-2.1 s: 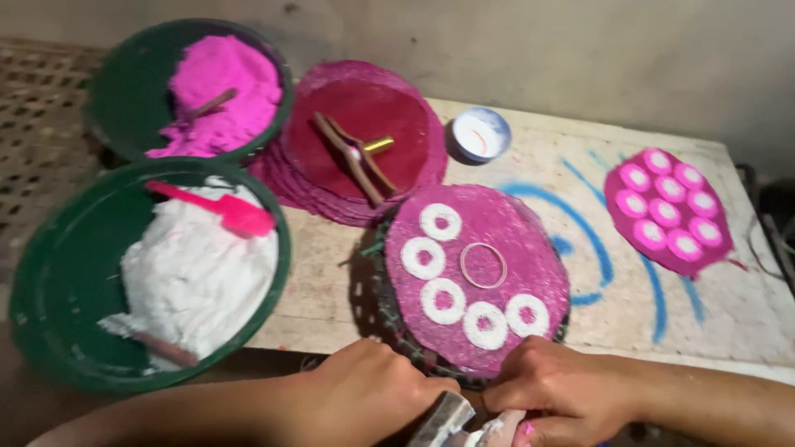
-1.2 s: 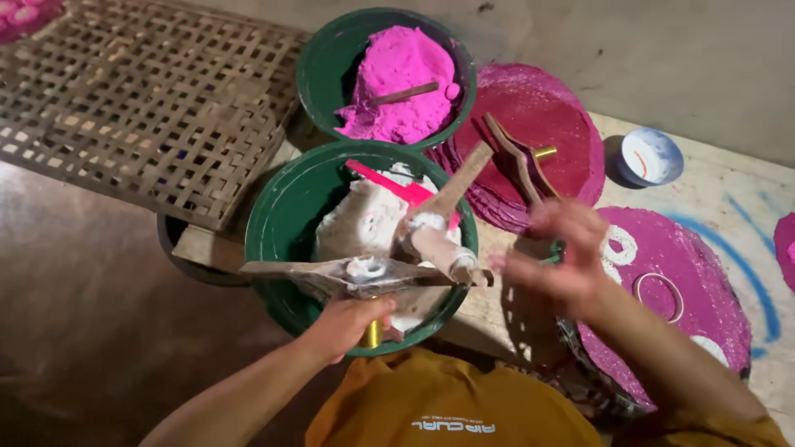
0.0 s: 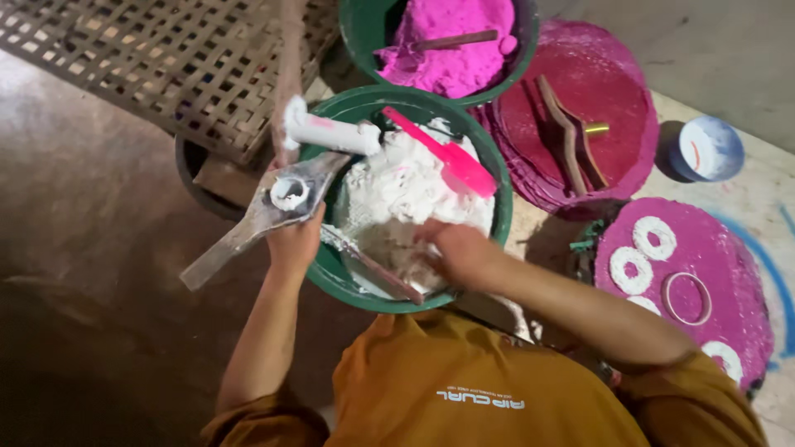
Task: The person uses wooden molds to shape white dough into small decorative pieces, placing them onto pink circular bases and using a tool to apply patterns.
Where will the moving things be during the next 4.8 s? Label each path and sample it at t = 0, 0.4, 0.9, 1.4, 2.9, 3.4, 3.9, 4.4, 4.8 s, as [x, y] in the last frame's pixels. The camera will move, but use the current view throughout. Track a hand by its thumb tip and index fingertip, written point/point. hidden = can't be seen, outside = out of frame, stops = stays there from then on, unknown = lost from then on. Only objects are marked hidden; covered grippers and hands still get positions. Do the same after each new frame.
wooden press mold with brass barrel: [286, 199] [271, 214] [274, 211] [320, 220] [329, 183] [354, 165] [303, 132] [534, 295] [711, 405]
wooden plunger with white piston: [304, 128] [280, 143] [285, 142] [340, 151] [357, 113] [351, 68] [353, 65] [744, 326] outside
wooden dough spatula: [373, 264] [355, 245] [388, 215] [453, 242] [445, 188] [421, 165] [375, 253] [374, 276] [374, 294]
left hand: [323, 201]/[295, 167] [303, 205]/[269, 180] [305, 204]/[274, 178] [337, 209]/[305, 165] [362, 189]/[330, 145] [374, 172]/[346, 130] [343, 158]/[347, 140] [556, 325]/[555, 298] outside/[763, 446]
right hand: [414, 255]/[411, 238] [383, 271]/[383, 265] [404, 224]/[381, 202] [479, 251]/[453, 240] [466, 218]/[443, 177] [444, 208]/[433, 178] [423, 266]/[404, 226] [742, 339]/outside outside

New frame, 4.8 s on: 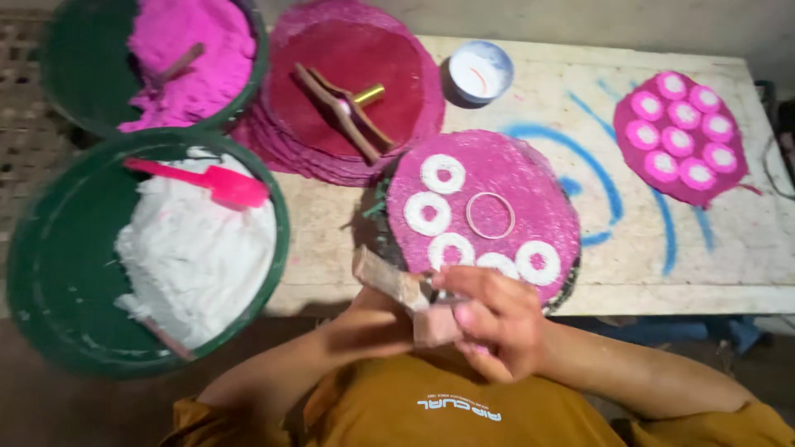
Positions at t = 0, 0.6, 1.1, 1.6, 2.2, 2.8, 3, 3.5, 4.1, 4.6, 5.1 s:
wooden press mold with brass barrel: [400, 288] [599, 195] [511, 223] [490, 199] [492, 195] [488, 203] [524, 186] [617, 200] [657, 234] [653, 241] [552, 196]
wooden plunger with white piston: [437, 323] [656, 207] [562, 213] [524, 180] [518, 182] [513, 188] [557, 179] [661, 212] [696, 253] [692, 262] [575, 180]
thin guide ring: [489, 215] [500, 214] [475, 216] [475, 216] [475, 216] [475, 216] [475, 216] [486, 214] [512, 203] [545, 201] [541, 204]
left hand: [451, 324]/[456, 300] [485, 230]/[498, 209] [449, 127]/[500, 124] [429, 131]/[447, 120] [432, 127]/[448, 128] [431, 131]/[446, 133] [466, 132]/[492, 131] [487, 245]/[491, 216] [513, 233]/[510, 174] [547, 228]/[549, 193] [488, 107]/[508, 127]
right hand: [455, 338]/[455, 307] [661, 258]/[597, 235] [602, 237]/[534, 250] [557, 194]/[555, 249] [543, 194]/[546, 225] [542, 203]/[546, 240] [593, 191]/[589, 229] [689, 247]/[609, 241] [717, 291]/[635, 269] [710, 296]/[640, 277] [600, 191]/[598, 234]

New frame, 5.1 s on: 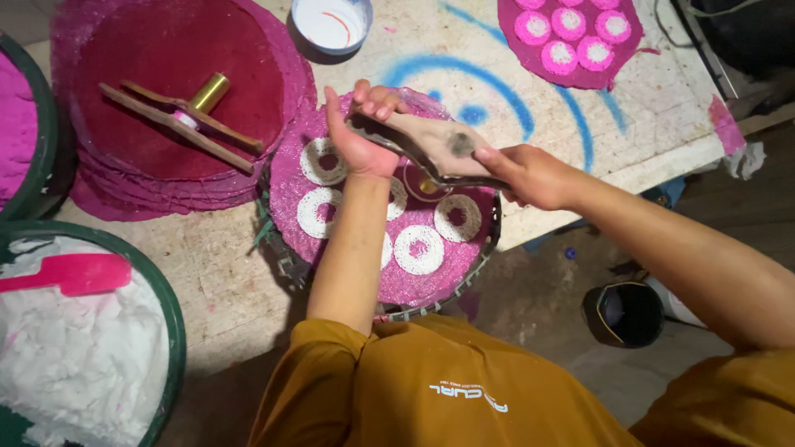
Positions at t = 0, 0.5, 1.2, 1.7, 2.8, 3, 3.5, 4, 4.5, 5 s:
wooden press mold with brass barrel: [435, 171] [435, 159] [454, 149] [537, 141] [451, 406] [406, 441] outside outside outside outside
wooden plunger with white piston: [453, 145] [457, 143] [472, 127] [569, 140] [498, 421] [471, 441] [181, 395] outside outside outside
thin guide ring: [429, 178] [429, 178] [429, 178] [439, 181] [367, 112] stops
wooden dough spatula: outside outside outside outside outside outside outside outside outside [38, 427]
left hand: [327, 89]/[359, 106] [351, 96]/[373, 112] [366, 88]/[388, 96] [444, 212]/[439, 142] [441, 403]/[438, 389] outside/[397, 416] outside outside outside outside
right hand: [482, 151]/[497, 191] [484, 155]/[503, 172] [501, 136]/[516, 149] [596, 174]/[549, 192] [535, 437]/[522, 365] outside/[496, 405] [197, 312]/[174, 316] outside outside [60, 424]/[55, 409]

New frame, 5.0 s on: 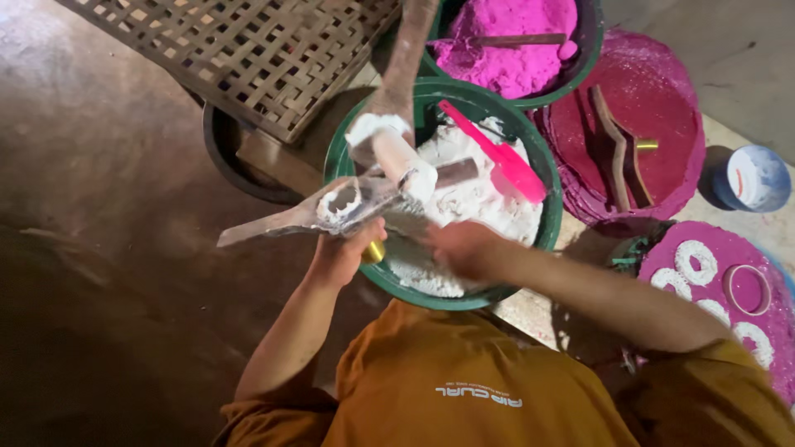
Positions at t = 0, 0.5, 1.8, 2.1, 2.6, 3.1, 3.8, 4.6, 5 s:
wooden press mold with brass barrel: [342, 209] [348, 208] [335, 188] [329, 189] [333, 182] [409, 220] [417, 215] [377, 184] [408, 198]
wooden plunger with white piston: [385, 134] [382, 140] [344, 121] [338, 123] [342, 118] [454, 162] [482, 167] [419, 128] [458, 145]
wooden dough spatula: [416, 238] [468, 252] [440, 206] [402, 197] [457, 263] [492, 208] [508, 229] [473, 213] [456, 211]
left hand: [374, 223]/[366, 197] [378, 223]/[361, 185] [367, 191]/[339, 160] [361, 189]/[324, 153] [363, 185]/[334, 150] [427, 218]/[418, 158] [442, 229]/[447, 177] [411, 196]/[397, 137] [432, 207]/[421, 142]
right hand: [436, 254]/[431, 239] [462, 215]/[458, 187] [485, 212]/[476, 200] [433, 197]/[426, 188] [477, 275]/[457, 264] [522, 218]/[516, 205] [491, 247]/[486, 234] [568, 239]/[545, 213] [497, 221]/[489, 206]

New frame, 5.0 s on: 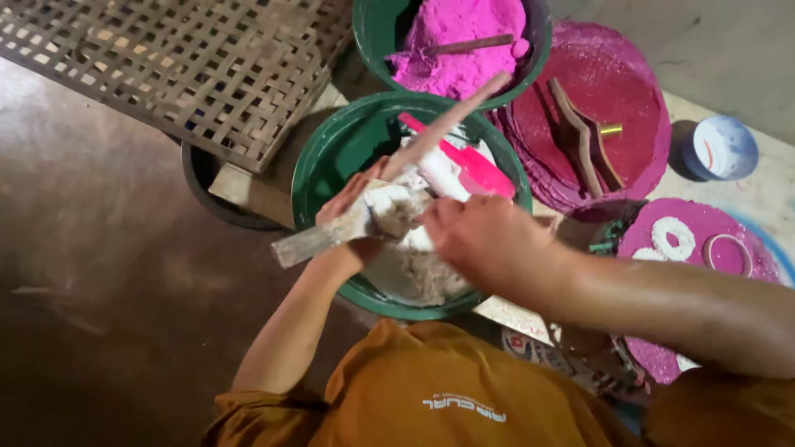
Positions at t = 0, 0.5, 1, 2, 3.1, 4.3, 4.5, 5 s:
wooden press mold with brass barrel: [379, 211] [336, 171] [338, 144] [727, 412] outside [719, 337] [735, 365] [686, 314]
wooden plunger with white piston: [420, 151] [352, 98] [334, 78] outside outside [782, 359] outside [722, 310]
wooden dough spatula: [429, 216] [399, 214] [410, 210] [389, 303] stops
round woven tray with pink mat and dough rings: [689, 292] [689, 292] [689, 292] [689, 292] [683, 313] [697, 320] stops
left hand: [404, 216]/[382, 155] [370, 171]/[308, 117] [359, 152]/[314, 100] outside/[779, 431] [604, 252]/[599, 236] [707, 250]/[729, 253] [698, 243]/[768, 245] [620, 220]/[643, 230]
right hand: [462, 225]/[453, 211] [428, 242]/[413, 201] [444, 240]/[425, 207] outside outside outside/[732, 402] outside/[726, 409] [758, 343]/[741, 391]

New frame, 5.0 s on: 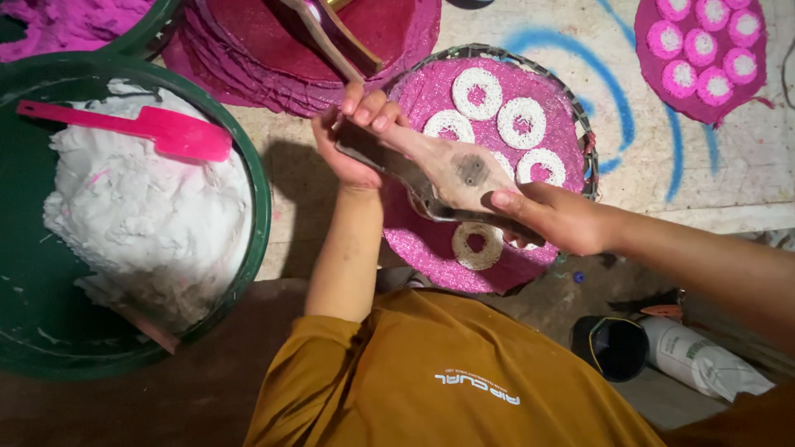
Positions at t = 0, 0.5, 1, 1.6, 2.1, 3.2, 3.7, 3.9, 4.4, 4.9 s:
wooden press mold with brass barrel: [429, 192] [436, 176] [454, 184] [616, 169] [661, 206] [690, 204] [377, 162] [228, 133] [123, 131] [123, 131]
wooden plunger with white piston: [460, 171] [470, 159] [488, 167] [686, 189] [727, 237] [762, 233] [424, 142] [231, 92] [94, 120] [94, 120]
thin guide ring: [429, 205] [429, 205] [429, 205] [438, 191] [439, 193] [391, 265] [302, 235] [300, 237] [307, 226] hidden
wooden press with brass barrel and pink dough residue: [325, 22] [325, 22] [325, 22] [325, 22] [325, 22] [325, 22] [325, 22] [325, 22] [325, 22] outside
left hand: [319, 115]/[348, 116] [348, 86]/[371, 94] [362, 98]/[389, 106] [429, 227]/[430, 217] [422, 226]/[436, 203] [405, 298]/[370, 223] [328, 260]/[267, 212] [314, 265]/[257, 226] [288, 275]/[244, 244] [281, 216]/[276, 172]
right hand: [498, 194]/[515, 238] [499, 185]/[504, 187] [524, 182]/[532, 201] [660, 228]/[580, 198] [670, 265]/[598, 223] [693, 257]/[593, 217] [435, 151]/[421, 168] [299, 148]/[315, 130] [287, 80]/[272, 49] [320, 8]/[328, 8]

